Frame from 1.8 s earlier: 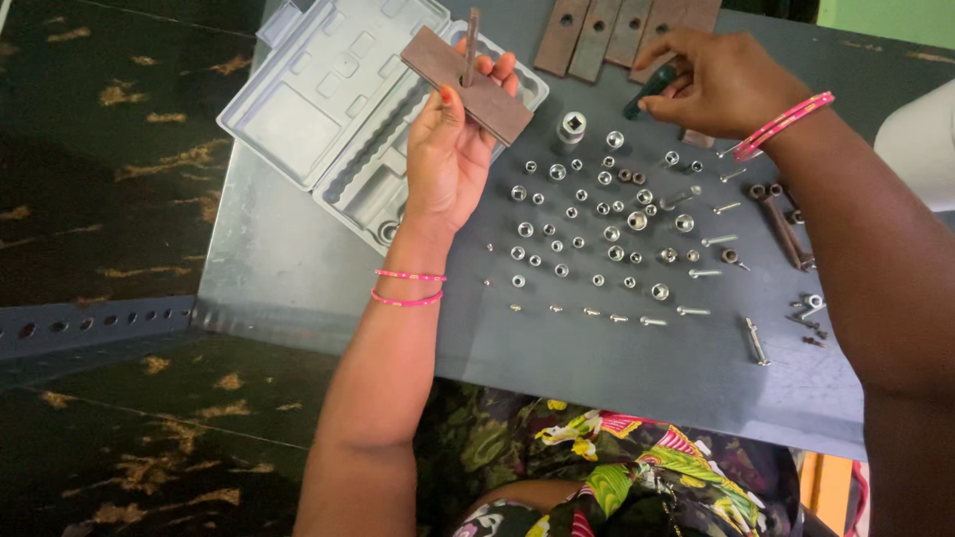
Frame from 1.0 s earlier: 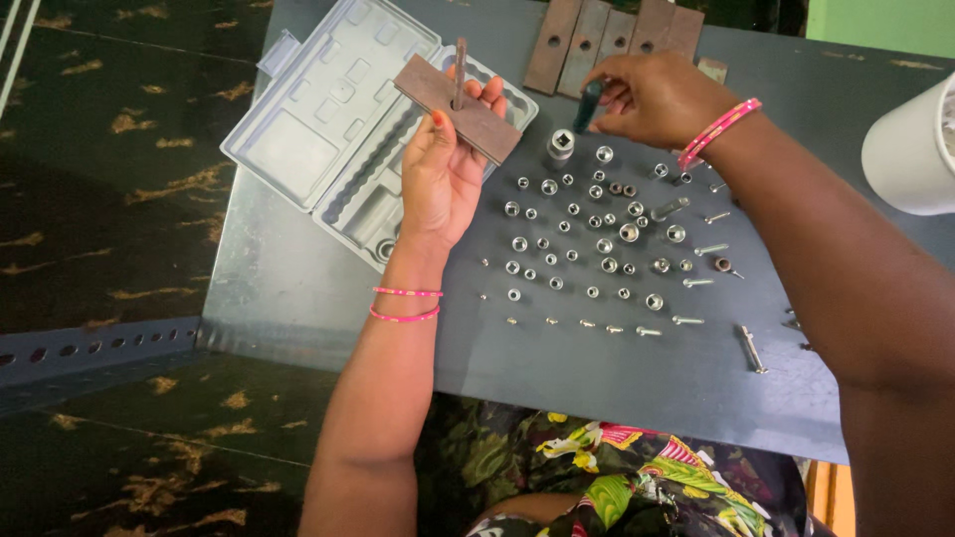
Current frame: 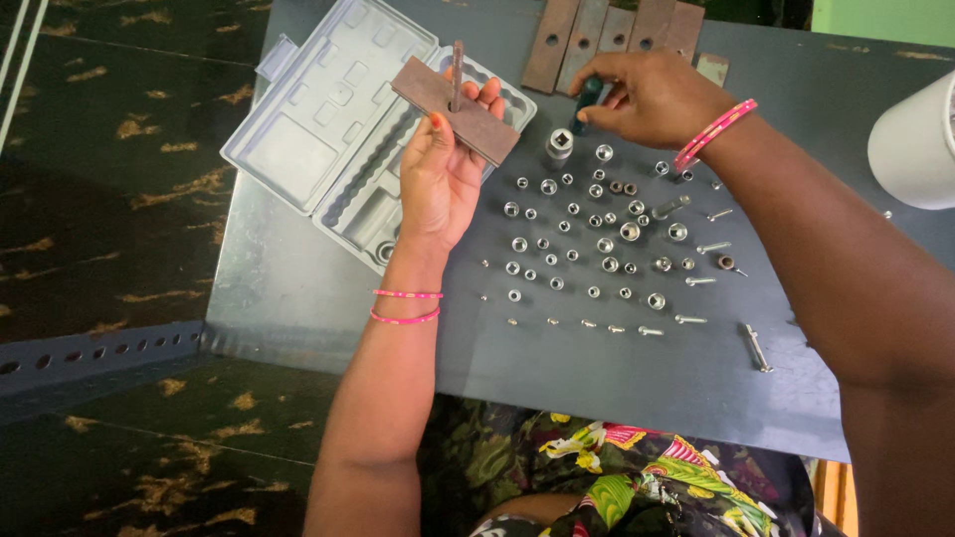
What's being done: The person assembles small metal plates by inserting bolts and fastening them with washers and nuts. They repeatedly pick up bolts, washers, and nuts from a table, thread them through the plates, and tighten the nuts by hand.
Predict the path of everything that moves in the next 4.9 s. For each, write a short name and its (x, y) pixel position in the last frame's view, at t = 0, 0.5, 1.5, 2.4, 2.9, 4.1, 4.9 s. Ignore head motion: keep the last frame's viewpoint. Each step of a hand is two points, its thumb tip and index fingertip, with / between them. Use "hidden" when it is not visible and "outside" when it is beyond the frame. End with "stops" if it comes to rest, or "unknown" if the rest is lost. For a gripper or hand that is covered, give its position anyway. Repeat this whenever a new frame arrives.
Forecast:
brown metal plate with long bolt: (454, 110) (453, 105) (452, 110) (465, 114) (480, 114) (486, 128) (494, 130)
dark green screwdriver handle: (586, 104) (645, 79) (566, 192) (549, 204) stops
mottled pale rusty metal plate: (710, 73) (710, 73) (710, 73) (702, 115) (711, 115) (596, 82) (504, 102)
left hand: (436, 114)/(459, 72) (433, 114)/(455, 68) (432, 117)/(455, 68) (447, 121)/(471, 79) (459, 119)/(485, 78) (460, 123)/(507, 105) (469, 133)/(507, 123)
right hand: (585, 119)/(581, 88) (642, 99)/(658, 58) (565, 229)/(558, 188) (700, 113)/(711, 62) (694, 170)/(721, 67) (619, 180)/outside (551, 185)/outside

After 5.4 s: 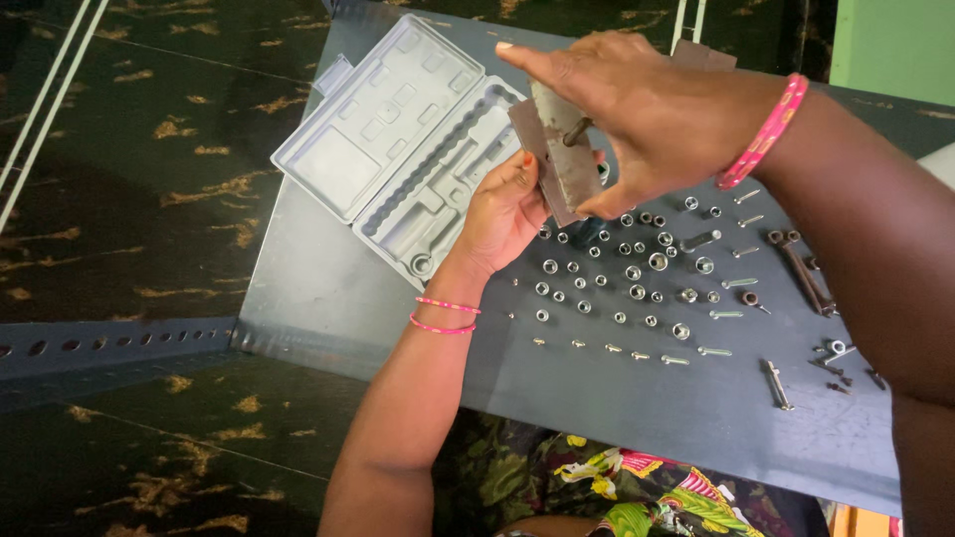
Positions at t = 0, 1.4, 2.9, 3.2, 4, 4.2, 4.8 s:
brown metal plate with long bolt: (540, 161) (520, 151) (517, 148) (527, 148) (534, 159) stops
mottled pale rusty metal plate: (567, 142) (523, 147) (518, 145) (528, 145) (533, 157) stops
reddish brown metal plate with pale spot: (716, 67) (716, 67) (721, 76) (630, 90) (487, 138) (493, 138) (484, 161)
left hand: (525, 158)/(568, 141) (503, 153)/(532, 119) (500, 145)/(527, 111) (508, 147)/(538, 111) (516, 153)/(553, 124) (516, 156)/(554, 131) (518, 155)/(563, 130)
right hand: (588, 219)/(503, 38) (665, 110)/(655, 26) (714, 132)/(732, 28) (661, 157)/(638, 30) (579, 196)/(540, 88) (583, 198)/(546, 93) (577, 217)/(484, 57)

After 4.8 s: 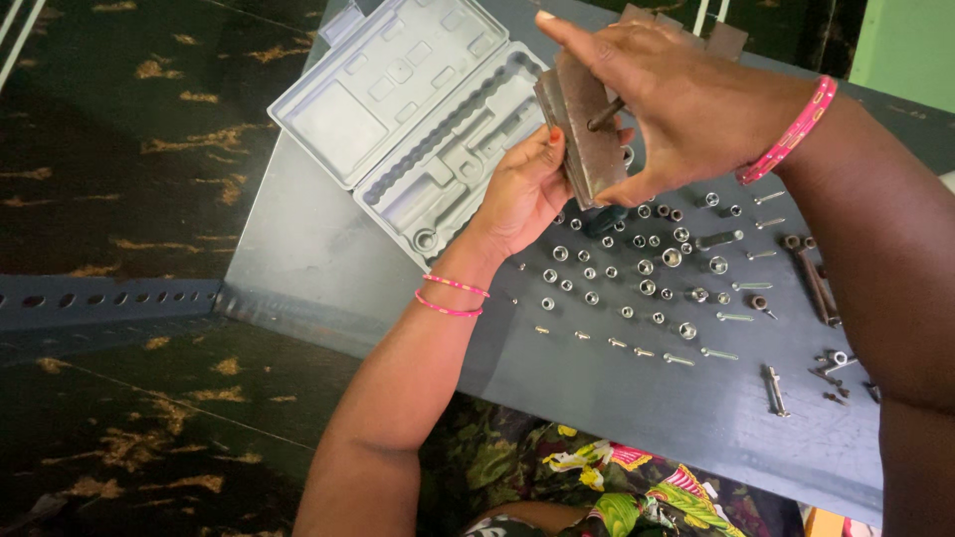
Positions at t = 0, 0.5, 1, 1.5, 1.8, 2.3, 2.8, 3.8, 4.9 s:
brown metal plate with long bolt: (567, 137) (568, 138) (571, 137) (575, 142) (572, 138) (574, 143) (552, 123) stops
mottled pale rusty metal plate: (569, 134) (570, 135) (574, 136) (578, 141) (575, 137) (577, 141) (555, 122) stops
reddish brown metal plate with pale spot: (588, 125) (579, 131) (579, 133) (582, 138) (576, 135) (578, 140) (558, 120) stops
dark brown metal plate: (724, 49) (724, 49) (724, 49) (724, 49) (724, 49) (724, 49) (724, 49) (729, 72) (734, 86)
left hand: (555, 129)/(601, 110) (556, 131)/(602, 118) (550, 132)/(607, 120) (550, 135)/(600, 115) (546, 132)/(595, 132) (552, 135)/(598, 118) (532, 119)/(576, 97) (534, 116)/(571, 93) (533, 115)/(566, 86)
right hand: (612, 204)/(550, 13) (603, 209)/(538, 21) (609, 231)/(576, 3) (610, 222)/(563, 14) (603, 225)/(554, 24) (608, 228)/(547, 31) (693, 106)/outside (705, 141)/outside (658, 123)/outside

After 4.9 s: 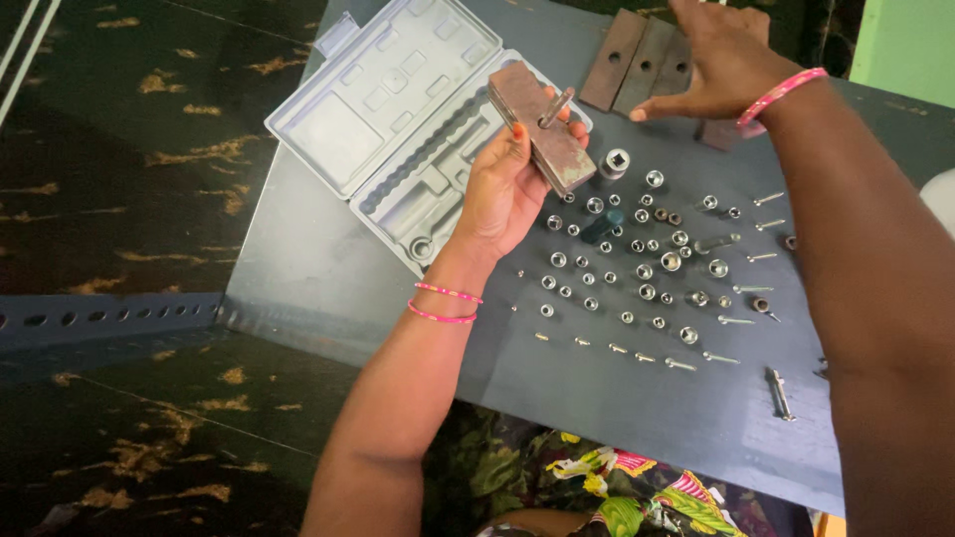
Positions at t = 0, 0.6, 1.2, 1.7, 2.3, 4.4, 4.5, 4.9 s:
brown metal plate with long bolt: (537, 127) (542, 129) (544, 130) (551, 142) (557, 144) (528, 126) (530, 128) (540, 141)
mottled pale rusty metal plate: (539, 125) (545, 127) (545, 129) (554, 141) (559, 142) (530, 124) (531, 127) (541, 139)
reddish brown metal plate with pale spot: (542, 124) (547, 125) (548, 127) (558, 139) (562, 142) (533, 124) (534, 125) (544, 138)
long grey metal plate: (645, 67) (633, 70) hidden hidden (436, 181) (448, 126) (464, 132) (497, 158)
rusty brown metal plate: (613, 60) (613, 60) (613, 60) (613, 60) (613, 60) (612, 35) (589, 68) (552, 121)
left hand: (519, 125)/(551, 95) (525, 125)/(563, 97) (527, 126)/(559, 101) (539, 140)/(574, 123) (535, 134)/(588, 115) (505, 118)/(545, 94) (507, 120)/(547, 97) (519, 133)/(557, 121)
right hand: (644, 128)/outside (640, 128)/outside (668, 178)/outside (619, 213)/(548, 8) (597, 219)/(524, 37) (636, 121)/outside (635, 157)/outside (603, 199)/outside

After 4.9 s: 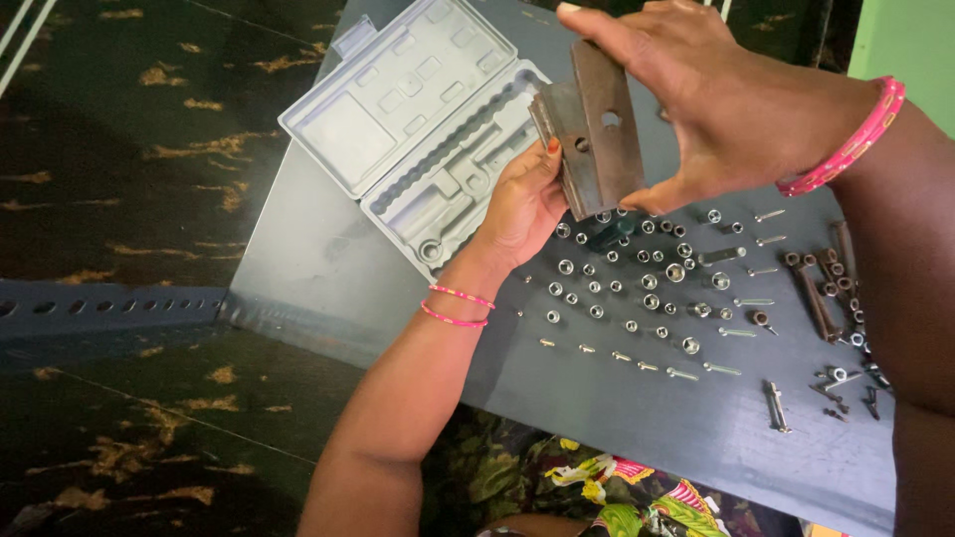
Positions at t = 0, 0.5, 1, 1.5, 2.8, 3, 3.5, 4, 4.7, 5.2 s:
rusty brown metal plate: (609, 122) (586, 148) (587, 148) (580, 145) (586, 123) (581, 123) (582, 141) (583, 142) (580, 136) (580, 133)
short grey metal plate: (691, 70) (691, 70) (691, 70) (691, 70) (709, 88) (711, 86) (640, 104) (634, 115) (662, 64) (700, 90)
left hand: (550, 142)/(587, 133) (554, 141)/(595, 132) (560, 144)/(601, 128) (549, 138)/(600, 128) (548, 132)/(587, 106) (545, 130)/(588, 108) (553, 142)/(583, 128) (556, 144)/(586, 128) (552, 137)/(591, 126) (547, 134)/(590, 121)
right hand: (634, 207)/(567, 4) (614, 228)/(541, 54) (610, 229)/(529, 59) (607, 226)/(530, 53) (691, 135)/(712, 21) (694, 134)/(716, 11) (650, 194)/outside (644, 204)/(592, 9) (680, 146)/(658, 13) (698, 138)/(699, 8)

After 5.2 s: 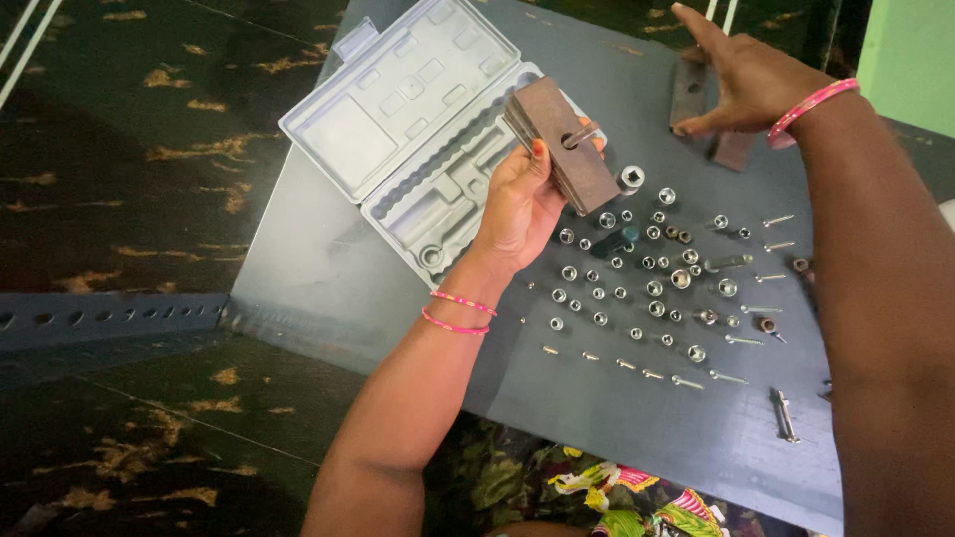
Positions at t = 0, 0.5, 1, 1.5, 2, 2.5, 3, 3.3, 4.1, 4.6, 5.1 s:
brown metal plate with long bolt: (560, 148) (555, 144) (554, 142) (551, 152) (559, 157) (578, 166) (575, 165) (571, 161) (550, 138) (552, 141) (547, 146)
mottled pale rusty metal plate: (561, 146) (556, 143) (555, 141) (552, 150) (560, 155) (580, 164) (577, 164) (572, 160) (551, 136) (554, 139) (549, 145)
reddish brown metal plate with pale spot: (563, 145) (558, 143) (557, 141) (554, 150) (563, 155) (581, 164) (578, 162) (574, 158) (553, 136) (555, 139) (550, 145)
dark brown metal plate: (737, 137) (746, 118) (758, 95) (599, 169) (572, 177) (569, 182) (572, 179) (571, 173) (563, 142) (561, 145) (558, 148)
long grey metal plate: (564, 143) (559, 141) (559, 139) (557, 149) (566, 153) (584, 163) (581, 162) (577, 158) (554, 135) (557, 138) (552, 143)
rusty brown metal plate: (567, 142) (562, 140) (562, 138) (560, 147) (571, 153) (587, 163) (584, 160) (580, 157) (556, 135) (558, 138) (553, 143)
short grey metal plate: (689, 95) (684, 91) (684, 91) (684, 91) (684, 91) (684, 91) (684, 91) (684, 91) (684, 91) (685, 93) (593, 143)
left hand: (535, 140)/(579, 125) (533, 138)/(576, 124) (533, 136)/(573, 120) (535, 145)/(569, 131) (543, 150)/(575, 131) (556, 155)/(596, 143) (551, 151)/(593, 148) (549, 154)/(584, 141) (524, 137)/(564, 112) (527, 139)/(564, 113) (525, 145)/(558, 128)
right hand: (689, 139)/(689, 6) (733, 177)/(756, 27) (737, 159)/outside (639, 229)/(568, 33) (627, 227)/(539, 53) (621, 245)/(525, 87) (617, 246)/(510, 96) (612, 246)/(515, 88) (681, 146)/(686, 31) (674, 139)/outside (620, 202)/outside

